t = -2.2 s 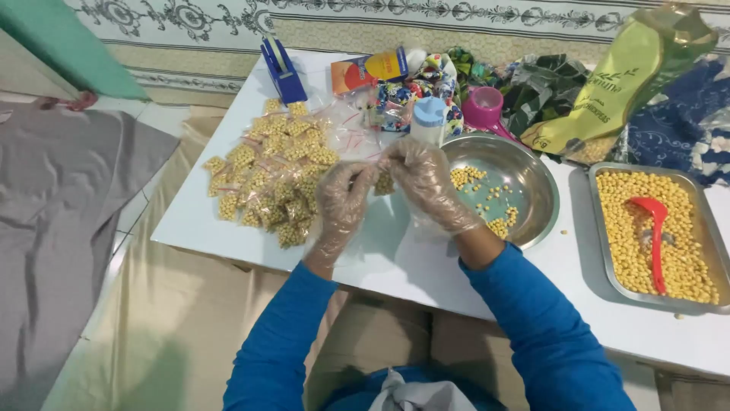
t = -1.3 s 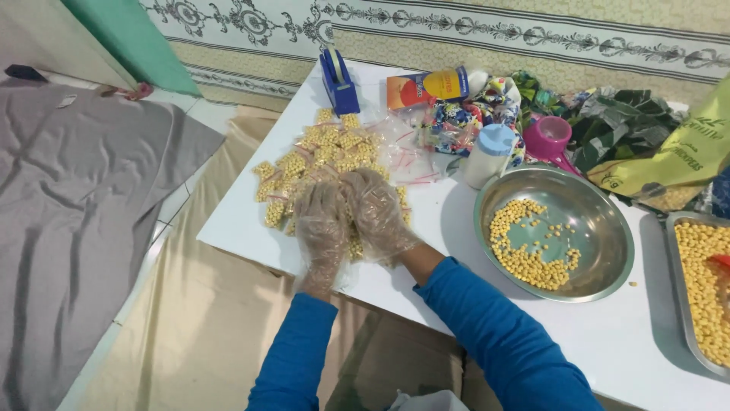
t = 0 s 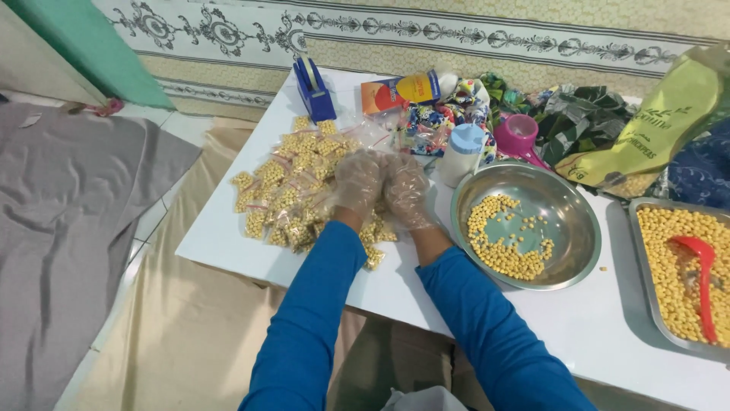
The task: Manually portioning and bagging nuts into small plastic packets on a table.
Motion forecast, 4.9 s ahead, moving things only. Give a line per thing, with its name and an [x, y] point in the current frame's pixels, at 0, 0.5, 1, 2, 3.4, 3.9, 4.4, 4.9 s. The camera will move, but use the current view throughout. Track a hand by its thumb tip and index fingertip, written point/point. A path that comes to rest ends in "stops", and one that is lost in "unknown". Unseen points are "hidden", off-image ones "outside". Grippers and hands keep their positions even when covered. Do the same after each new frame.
small clear zip packet: hidden [379, 142] [427, 159] [540, 199] [520, 204] [522, 205] [520, 208] [514, 203]
left hand: [367, 151]/[360, 158] [368, 144]/[363, 143] [427, 173]/[425, 170] [548, 219]/[544, 175] [534, 227]/[536, 195] [513, 196]/[520, 193] [513, 227]/[529, 194] [530, 209]/[529, 187]
right hand: [385, 175]/[389, 162] [389, 155]/[401, 141] [436, 152]/[430, 156] [527, 182]/[524, 185] [527, 203]/[526, 188] [539, 206]/[533, 183] [522, 214]/[531, 171] [545, 196]/[552, 166]

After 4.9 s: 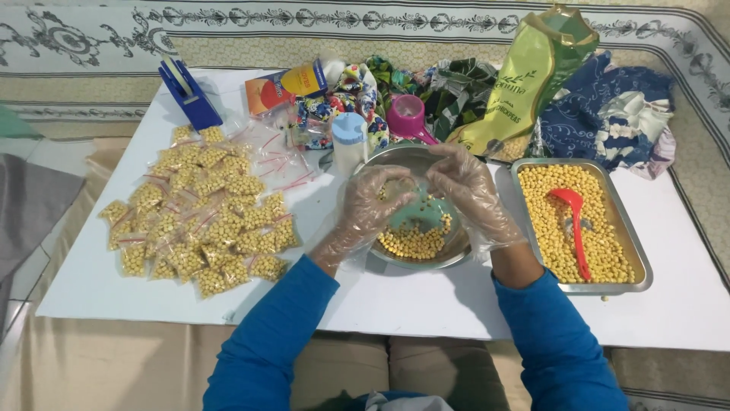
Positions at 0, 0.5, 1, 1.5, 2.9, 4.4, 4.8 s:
small clear zip packet: [401, 191] [390, 180] [389, 184] [408, 195] [386, 180] [403, 190] [388, 178]
left hand: [416, 194]/[411, 172] [413, 188]/[403, 157] [414, 187]/[400, 158] [421, 211]/[415, 178] [400, 173]/[393, 154] [416, 194]/[414, 169] [398, 175]/[390, 153]
right hand: [429, 178]/[430, 148] [425, 247]/[405, 227] [411, 222]/[401, 215] [423, 194]/[421, 187] [398, 254]/[386, 232] [429, 179]/[411, 163] [435, 239]/[423, 207]

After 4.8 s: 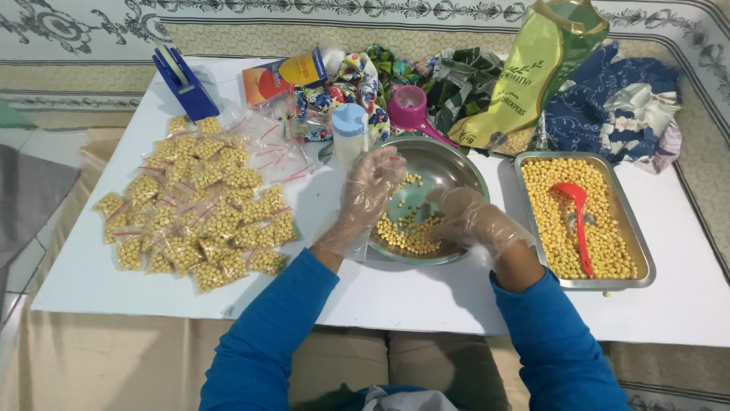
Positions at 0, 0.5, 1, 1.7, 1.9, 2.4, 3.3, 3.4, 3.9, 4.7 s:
small clear zip packet: [388, 171] [391, 172] [399, 186] [404, 191] [406, 190] [399, 180] [396, 172] [396, 177] [405, 189] [391, 172]
left hand: [398, 168]/[391, 145] [409, 174]/[394, 144] [422, 197]/[409, 154] [418, 203]/[415, 159] [414, 201]/[418, 162] [415, 186]/[402, 150] [413, 170]/[404, 151] [420, 181]/[407, 152] [421, 201]/[415, 173] [405, 169]/[398, 156]
right hand: [435, 234]/[424, 201] [395, 237]/[390, 215] [435, 181]/[429, 173] [426, 181]/[413, 167] [428, 181]/[409, 161] [431, 177]/[420, 159] [404, 229]/[400, 219] [415, 211]/[415, 205] [420, 182]/[417, 173] [413, 222]/[409, 204]

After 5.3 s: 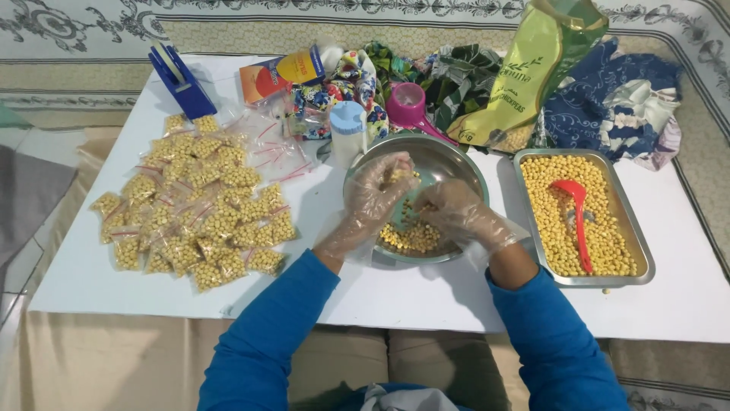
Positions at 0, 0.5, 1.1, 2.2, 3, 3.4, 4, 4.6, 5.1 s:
small clear zip packet: [398, 175] [404, 186] [402, 181] [411, 182] [394, 191] [356, 205] [224, 219] [169, 195] hidden
left hand: [417, 180]/[406, 155] [414, 195]/[412, 168] [413, 188]/[406, 160] [412, 179]/[414, 173] [388, 171]/[386, 169] [343, 187]/[345, 195] [210, 215]/[207, 222] [167, 200]/[169, 189] [200, 160]/[169, 156]
right hand: [421, 214]/[417, 209] [415, 178]/[413, 171] [424, 171]/[418, 160] [422, 175]/[415, 167] [406, 177]/[403, 173] [350, 177]/[352, 182] [224, 198]/[220, 201] [158, 185]/[160, 174] [190, 161]/[197, 161]

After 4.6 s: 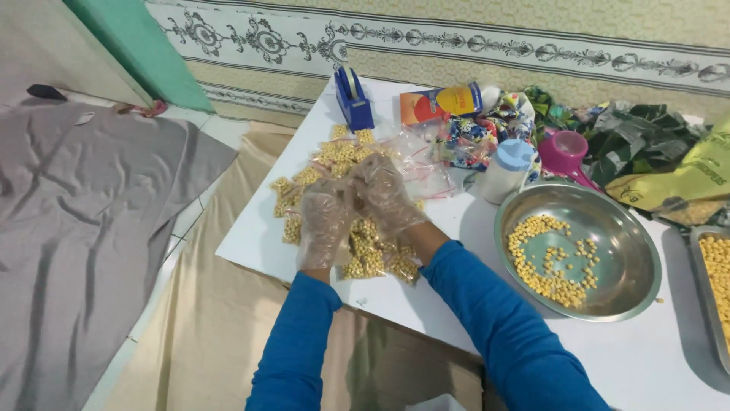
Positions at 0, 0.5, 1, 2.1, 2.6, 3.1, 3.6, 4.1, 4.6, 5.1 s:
small clear zip packet: hidden hidden hidden [468, 152] [559, 179] [580, 198] [574, 215] [571, 219] stops
left hand: [343, 195]/[347, 186] [384, 168]/[359, 160] [405, 170]/[402, 175] [455, 150]/[455, 147] [552, 180]/[547, 177] [588, 227]/[584, 175] [578, 236]/[581, 198] [578, 233]/[584, 206] [571, 234]/[579, 198] [565, 236]/[582, 199]
right hand: [354, 182]/[363, 174] [376, 167]/[381, 169] [473, 167]/[473, 176] [476, 155]/[491, 131] [567, 187]/[591, 155] [586, 210]/[596, 174] [579, 226]/[582, 188] [580, 226]/[581, 193] [587, 222]/[587, 189] [576, 224]/[578, 192]

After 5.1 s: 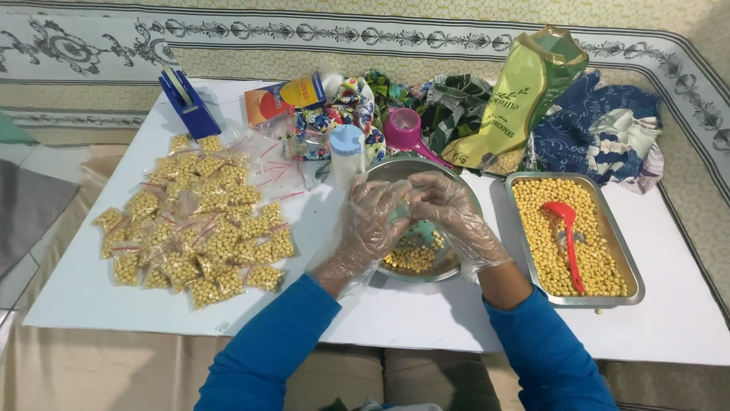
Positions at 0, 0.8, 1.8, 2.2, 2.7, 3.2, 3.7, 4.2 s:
small clear zip packet: [401, 205] [404, 206] [388, 192] [387, 194] [389, 201] [398, 205] stops
left hand: [406, 222]/[408, 185] [409, 229]/[412, 189] [400, 189]/[376, 154] [403, 189]/[382, 158] [414, 208]/[400, 176] [419, 214]/[405, 187] [419, 216]/[411, 192] [422, 214]/[411, 187]
right hand: [410, 209]/[408, 177] [406, 202]/[409, 181] [390, 215]/[393, 195] [401, 251]/[389, 239] [407, 262]/[405, 236] [435, 218]/[428, 214] [414, 201]/[404, 194] [420, 193]/[406, 185]

